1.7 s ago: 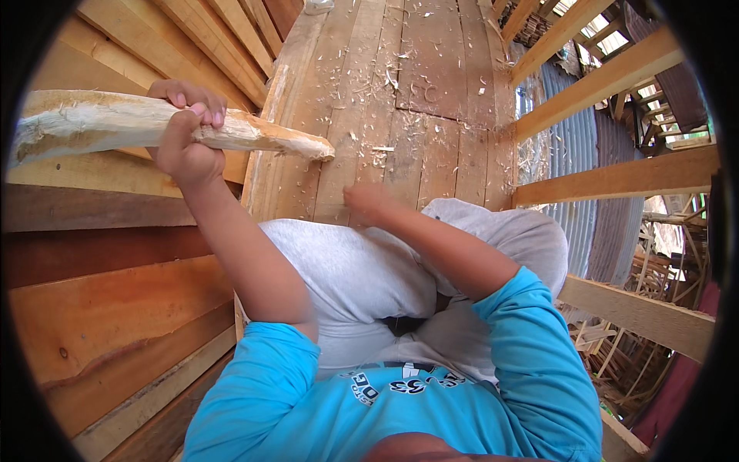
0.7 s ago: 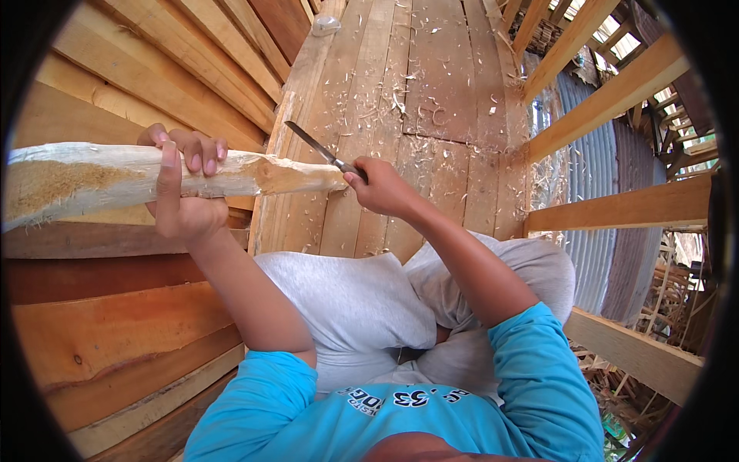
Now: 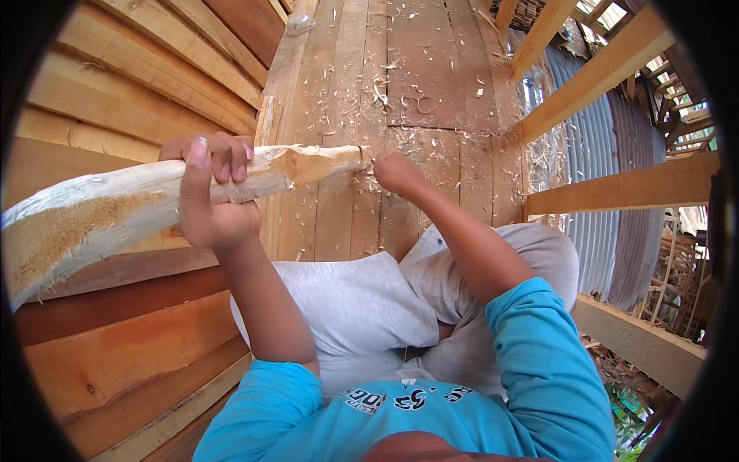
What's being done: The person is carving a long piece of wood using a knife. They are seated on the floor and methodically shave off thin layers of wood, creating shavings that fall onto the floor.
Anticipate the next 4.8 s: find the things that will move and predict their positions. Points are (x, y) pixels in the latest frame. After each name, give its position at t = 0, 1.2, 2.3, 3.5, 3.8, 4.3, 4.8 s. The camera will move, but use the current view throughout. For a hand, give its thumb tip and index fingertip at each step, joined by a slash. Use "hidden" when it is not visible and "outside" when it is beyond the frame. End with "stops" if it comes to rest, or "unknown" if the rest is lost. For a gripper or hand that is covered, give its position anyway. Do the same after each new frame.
long pale carved wooden stick: (191, 191) (199, 189) (172, 204) (178, 192) (163, 190) (166, 196) (176, 193)
knife with dark handle: (364, 158) (361, 152) (322, 168) (328, 157) (326, 161) (343, 152) (325, 154)
left hand: (195, 152)/(200, 168) (206, 171)/(201, 178) (201, 171)/(189, 176) (185, 166)/(181, 176) (176, 158)/(171, 171) (175, 168)/(171, 179) (183, 172)/(177, 182)
right hand: (365, 162)/(369, 173) (366, 157)/(373, 170) (347, 162)/(352, 172) (351, 152)/(357, 170) (350, 152)/(356, 170) (356, 149)/(365, 163) (349, 151)/(359, 175)

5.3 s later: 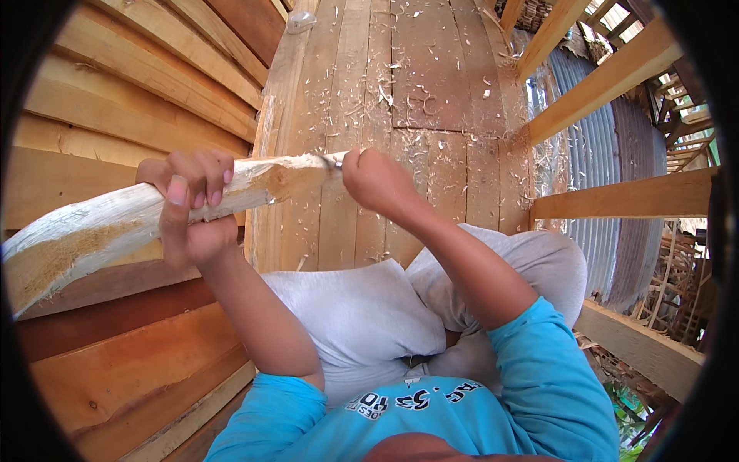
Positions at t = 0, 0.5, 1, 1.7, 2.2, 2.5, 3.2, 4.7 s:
long pale carved wooden stick: (179, 202) (180, 205) (193, 201) (186, 205) (190, 207) (186, 217) (195, 210) (200, 188)
knife with dark handle: (330, 163) (325, 168) (372, 153) (364, 157) (343, 134) (344, 147) (319, 160) (327, 142)
left hand: (178, 185)/(173, 194) (186, 190)/(176, 195) (192, 207)/(183, 200) (173, 199)/(176, 164) (167, 182)/(148, 157) (189, 209)/(165, 175) (172, 212)/(153, 205) (153, 180)/(146, 190)
right hand: (354, 151)/(364, 177) (354, 155)/(365, 175) (375, 164)/(383, 170) (378, 158)/(386, 168) (355, 150)/(363, 162) (356, 158)/(366, 178) (344, 158)/(356, 179) (346, 154)/(358, 175)

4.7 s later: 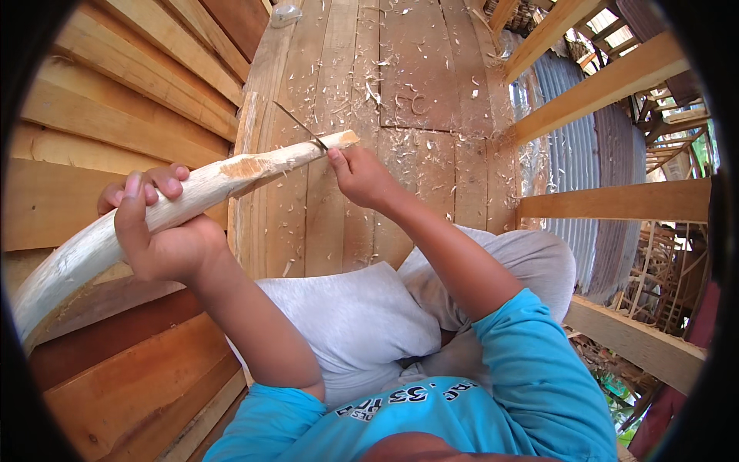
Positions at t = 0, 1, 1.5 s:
long pale carved wooden stick: (187, 194) (160, 201) (140, 209)
knife with dark handle: (318, 140) (302, 138) (299, 141)
left hand: (133, 186)/(126, 198) (129, 167)/(128, 187) (141, 158)/(131, 179)
right hand: (338, 152)/(348, 174) (322, 151)/(335, 170) (320, 149)/(329, 165)

